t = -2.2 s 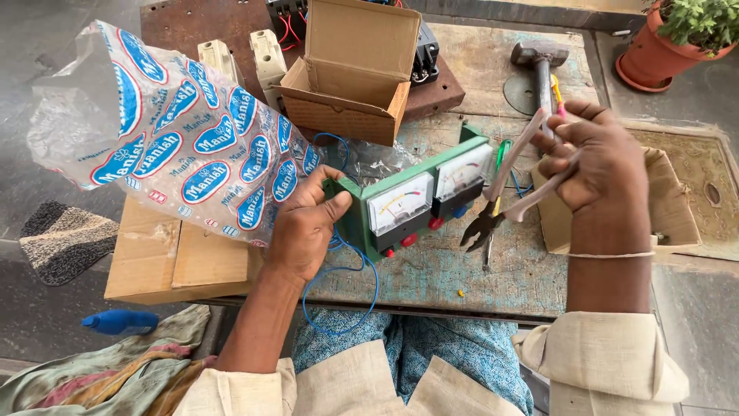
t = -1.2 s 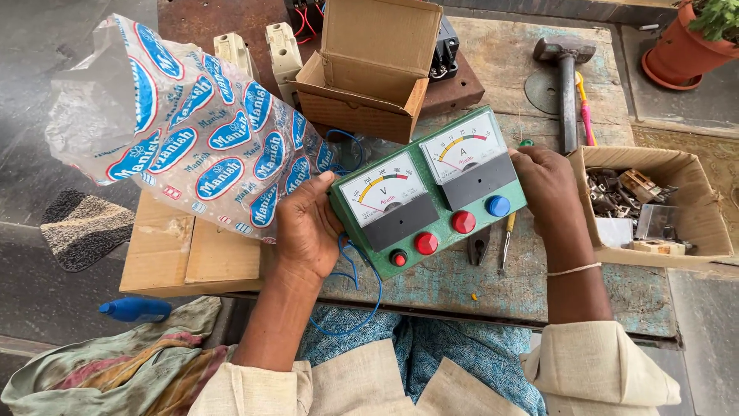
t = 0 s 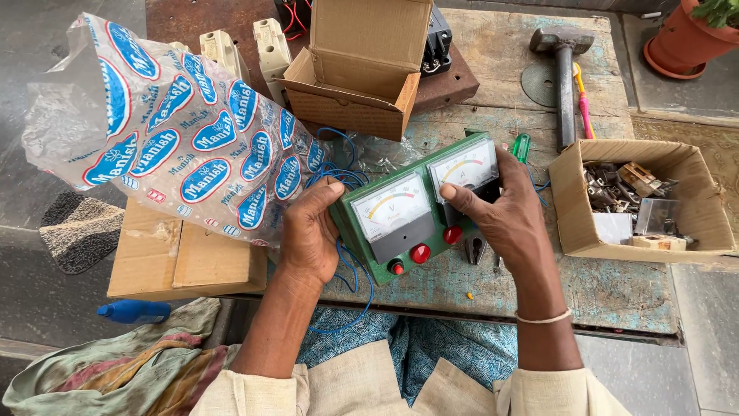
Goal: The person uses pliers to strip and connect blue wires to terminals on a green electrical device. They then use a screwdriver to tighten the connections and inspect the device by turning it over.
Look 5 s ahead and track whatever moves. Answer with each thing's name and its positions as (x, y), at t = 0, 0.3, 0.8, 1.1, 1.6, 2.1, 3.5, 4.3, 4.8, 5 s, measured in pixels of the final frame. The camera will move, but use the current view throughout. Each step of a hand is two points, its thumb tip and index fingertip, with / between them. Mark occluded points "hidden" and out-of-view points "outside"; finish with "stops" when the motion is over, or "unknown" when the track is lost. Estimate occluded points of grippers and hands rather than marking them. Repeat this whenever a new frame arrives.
green meter panel: (418, 206) (425, 203) (429, 210) (403, 217) (408, 185) (416, 192) (409, 197) (398, 190) stops
pink-handled pliers: (475, 245) (475, 245) (475, 245) (475, 245) (475, 245) (475, 245) (475, 245) (465, 215) (457, 195) (483, 176)
short blue wire: hidden hidden hidden hidden (390, 161) (390, 161) (390, 161) (387, 184) (375, 178) (376, 179)
left hand: (333, 185)/(337, 200) (339, 187)/(342, 199) (349, 190)/(352, 203) (352, 187)/(347, 204) (391, 210)/(374, 206) (391, 236)/(385, 223) (386, 197)/(386, 182) (385, 175)/(387, 174) (363, 165)/(367, 169) (364, 165)/(370, 167)
right hand: (447, 189)/(489, 151) (495, 157)/(494, 153) (467, 106)/(501, 82) (426, 136)/(460, 94) (472, 133)/(479, 119) (489, 173)/(491, 157) (518, 181)/(529, 172) (496, 207)/(478, 195) (483, 201)/(473, 190) (510, 191)/(501, 179)

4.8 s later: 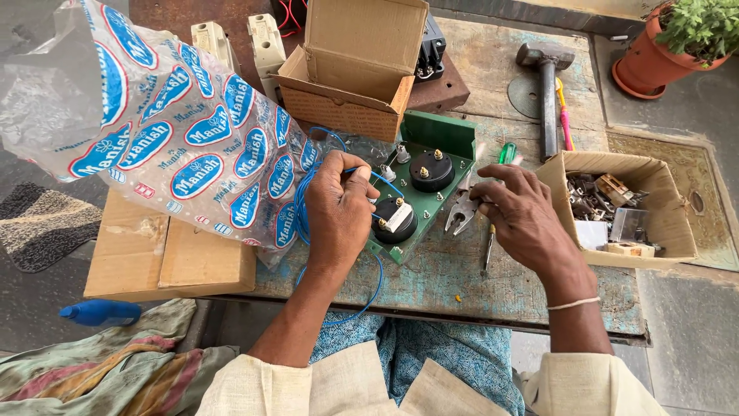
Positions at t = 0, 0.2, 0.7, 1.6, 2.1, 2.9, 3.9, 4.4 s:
pink-handled pliers: (469, 202) (508, 185) (514, 222) (458, 207) (449, 219) (450, 219) (439, 226) (442, 224)
short blue wire: (386, 181) (387, 183) (409, 190) hidden hidden hidden hidden hidden
left hand: (367, 167)/(371, 171) (368, 167)/(374, 169) (422, 195)/(421, 195) (419, 192)/(421, 193) (417, 197)/(423, 197) (420, 193)/(426, 194) stops
right hand: (483, 209)/(472, 197) (513, 200)/(504, 187) (551, 184)/(523, 184) (450, 239)/(466, 198) (456, 252)/(473, 192) (451, 248)/(473, 208) (436, 265)/(442, 240) (442, 259)/(451, 240)

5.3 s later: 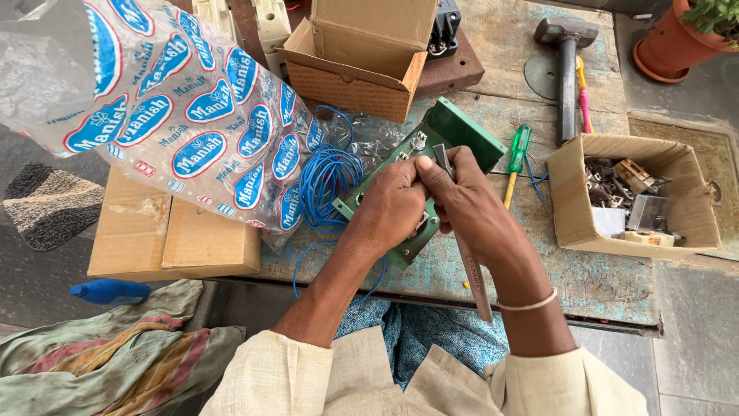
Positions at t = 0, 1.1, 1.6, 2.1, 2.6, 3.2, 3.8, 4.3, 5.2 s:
green meter panel: (433, 162) (433, 162) (433, 162) (433, 162) (425, 186) (429, 185) (430, 190) stops
pink-handled pliers: (460, 229) (499, 219) (473, 228) (473, 228) (473, 228) (473, 228) (473, 228) (481, 223) (542, 193)
short blue wire: hidden (433, 167) (439, 169) (424, 178) (397, 229) (416, 186) stops
left hand: (427, 175)/(437, 184) (424, 178)/(434, 191) (433, 186)/(441, 179) (413, 192)/(417, 176) (386, 247)/(378, 233) (355, 206)/(356, 195) stops
right hand: (425, 158)/(433, 175) (535, 147)/(539, 152) (491, 176)/(508, 166) (429, 175)/(433, 169) (403, 240)/(391, 217) (392, 224)/(388, 214) (467, 201)/(466, 197) (456, 233)/(503, 207) (549, 208)/(518, 170)

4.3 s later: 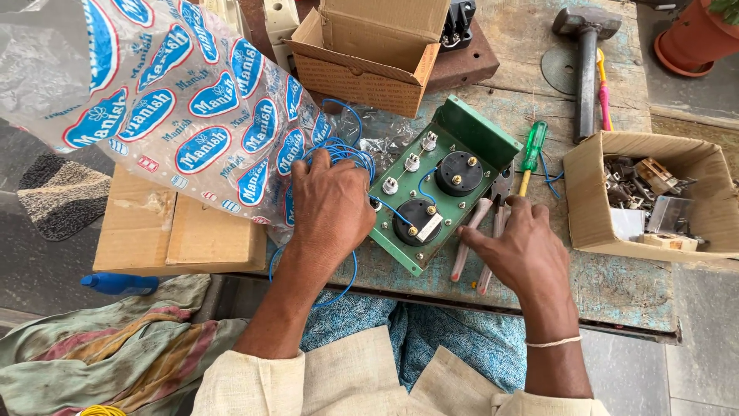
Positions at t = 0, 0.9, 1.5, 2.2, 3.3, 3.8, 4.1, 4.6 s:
pink-handled pliers: (487, 222) (551, 194) (491, 217) (479, 224) (417, 267) (414, 261) (415, 260) (523, 230)
left hand: (357, 197)/(360, 192) (357, 196)/(360, 193) (356, 196)/(360, 193) (359, 192)/(360, 193) (384, 201)/(383, 168) (382, 206)/(388, 176) (385, 204)/(394, 166) (356, 197)/(372, 184)
right hand: (463, 230)/(512, 203) (560, 207)/(528, 166) (501, 238)/(468, 198) (477, 267)/(464, 186) (428, 309)/(392, 268) (407, 301)/(388, 273) (392, 298)/(383, 276) (499, 264)/(467, 228)

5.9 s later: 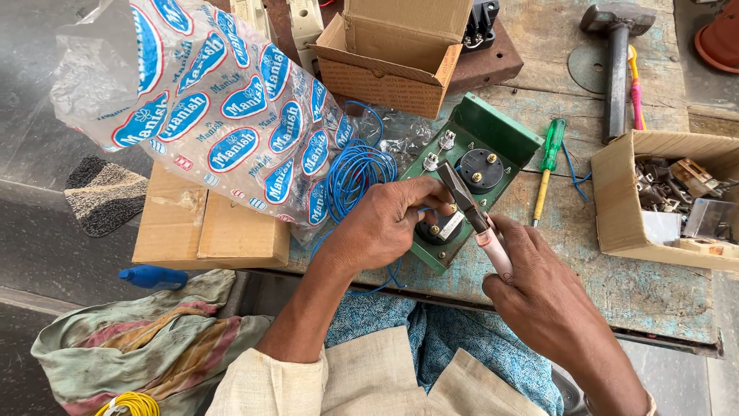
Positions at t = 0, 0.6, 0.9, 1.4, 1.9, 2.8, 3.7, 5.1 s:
pink-handled pliers: (483, 231) (478, 233) (473, 235) (470, 237) (468, 237) (465, 239) (491, 259) (510, 210)
short blue wire: hidden hidden hidden (451, 169) (449, 166) (448, 168) hidden (445, 194)
left hand: (421, 215)/(454, 198) (436, 203)/(439, 205) (440, 205)/(441, 200) (442, 207)/(441, 203) (442, 207)/(440, 203) (439, 204)/(440, 200) (443, 213)/(433, 225) (447, 224)/(452, 216)
right hand: (487, 276)/(494, 221) (487, 279)/(501, 213) (477, 275)/(492, 230) (474, 277)/(486, 230) (472, 284)/(477, 262) (459, 277)/(473, 265) (428, 179)/(439, 207) (461, 231)/(461, 211)

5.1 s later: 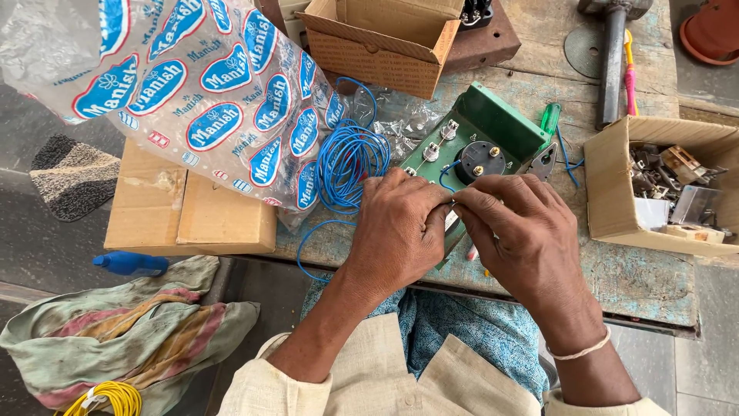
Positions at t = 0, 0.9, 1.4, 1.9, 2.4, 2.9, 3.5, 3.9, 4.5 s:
short blue wire: (445, 177) (444, 178) (443, 177) (446, 174) (446, 172) (447, 171) (447, 173) (445, 171) (427, 164)
left hand: (444, 209)/(449, 201) (444, 210)/(449, 205) (439, 213)/(446, 211) (443, 215)/(443, 214) (445, 215)/(450, 211) (445, 216)/(447, 216) (440, 218)/(446, 220) (435, 205)/(444, 197) (413, 184)/(418, 179)
right hand: (458, 216)/(460, 196) (465, 222)/(458, 205) (478, 199)/(461, 223) (458, 213)/(466, 211) (470, 223)/(474, 203) (476, 206)/(463, 224) (468, 208)/(460, 227) (559, 129)/(572, 137) (553, 137)/(567, 121)

